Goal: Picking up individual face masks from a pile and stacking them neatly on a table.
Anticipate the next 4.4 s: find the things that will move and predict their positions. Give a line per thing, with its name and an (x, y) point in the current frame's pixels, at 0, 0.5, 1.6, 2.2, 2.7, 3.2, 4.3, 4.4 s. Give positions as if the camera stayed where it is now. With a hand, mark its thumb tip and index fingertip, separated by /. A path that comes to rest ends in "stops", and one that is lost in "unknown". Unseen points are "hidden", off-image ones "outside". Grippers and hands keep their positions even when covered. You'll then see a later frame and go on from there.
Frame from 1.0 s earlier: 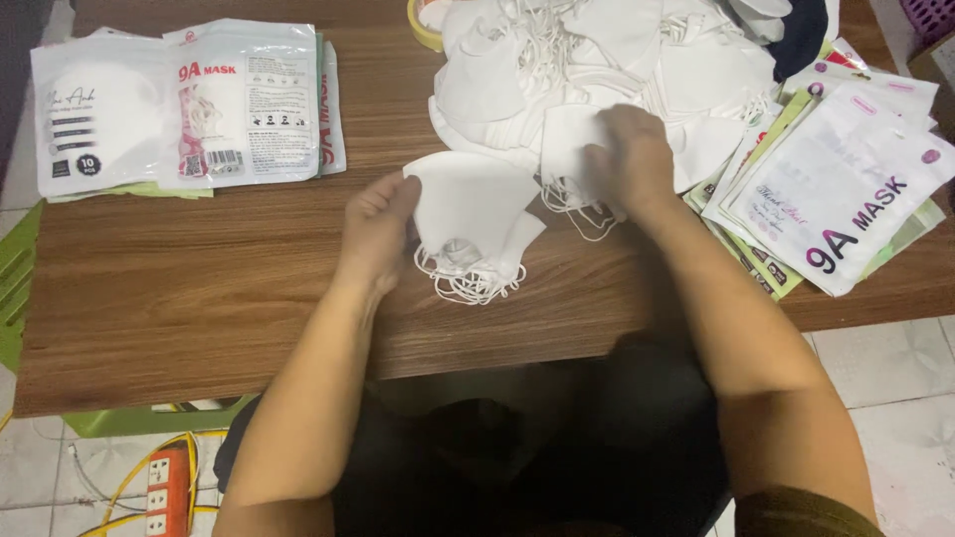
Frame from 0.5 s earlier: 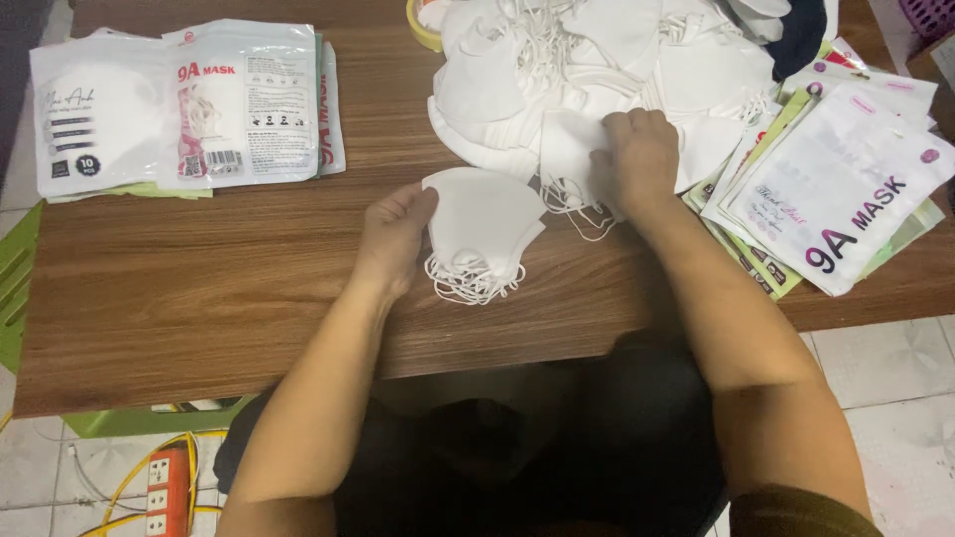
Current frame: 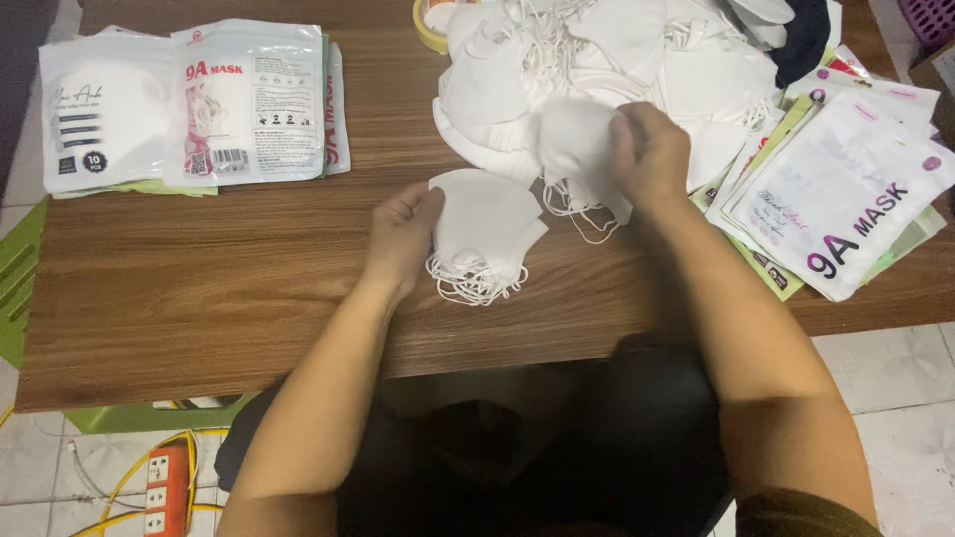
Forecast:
stack of white face masks: (485, 218) (488, 230) (487, 223) (486, 231) (492, 228) (454, 187) (467, 206) (468, 207)
white face mask: (579, 146) (497, 217) hidden hidden hidden hidden hidden hidden
white face mask: hidden (595, 142) (578, 152) (509, 217) (497, 224) hidden hidden hidden
small bunch of white face masks: (508, 245) (508, 245) (508, 245) (508, 245) (508, 245) (508, 245) (578, 163) (579, 162)
left hand: (435, 195)/(445, 186) (445, 200)/(453, 188) (441, 199)/(447, 189) (445, 202)/(452, 192) (448, 202)/(454, 191) (403, 172)/(407, 156) (423, 186)/(428, 173) (427, 187)/(431, 175)
right hand: (617, 122)/(613, 117) (528, 194)/(521, 192) (597, 146)/(602, 120) (529, 193)/(527, 191) (518, 204)/(517, 190) (519, 185)/(527, 181) (595, 162)/(601, 127) (598, 152)/(599, 131)

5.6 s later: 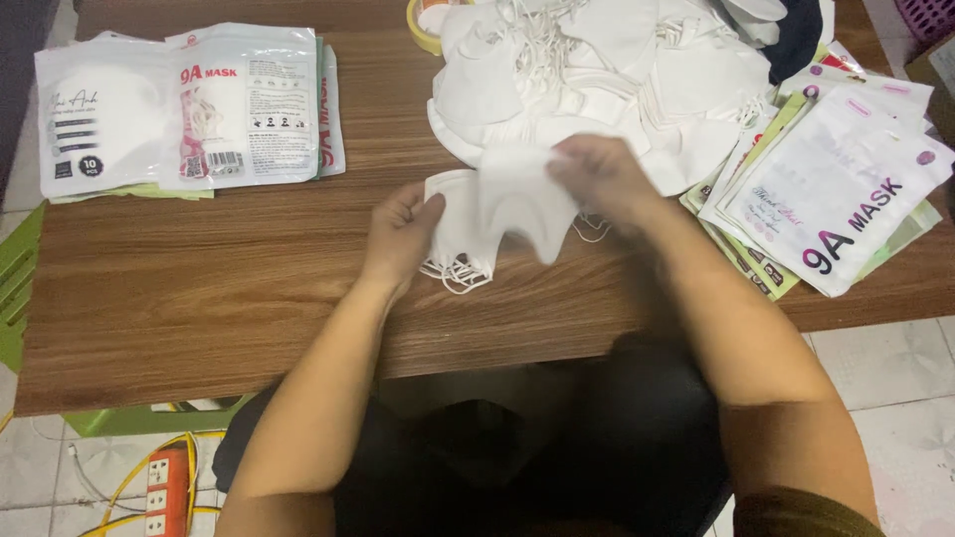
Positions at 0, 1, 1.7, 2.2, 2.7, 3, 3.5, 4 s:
stack of white face masks: (460, 218) (480, 225) (474, 225) (471, 238) (480, 241) (475, 237) (464, 250) (466, 254)
white face mask: (527, 194) (489, 221) (482, 221) hidden hidden hidden hidden hidden
white face mask: hidden (578, 156) (579, 158) (503, 224) (488, 236) hidden hidden hidden
left hand: (437, 201)/(441, 186) (440, 203)/(443, 193) (440, 205)/(444, 192) (441, 210)/(442, 198) (451, 218)/(452, 205) (443, 218)/(446, 205) (428, 234)/(440, 225) (431, 239)/(445, 230)
right hand: (551, 169)/(545, 160) (588, 171)/(599, 134) (607, 132)/(604, 125) (521, 191)/(520, 188) (502, 206)/(501, 198) (557, 74)/(535, 58) outside (537, 8)/outside

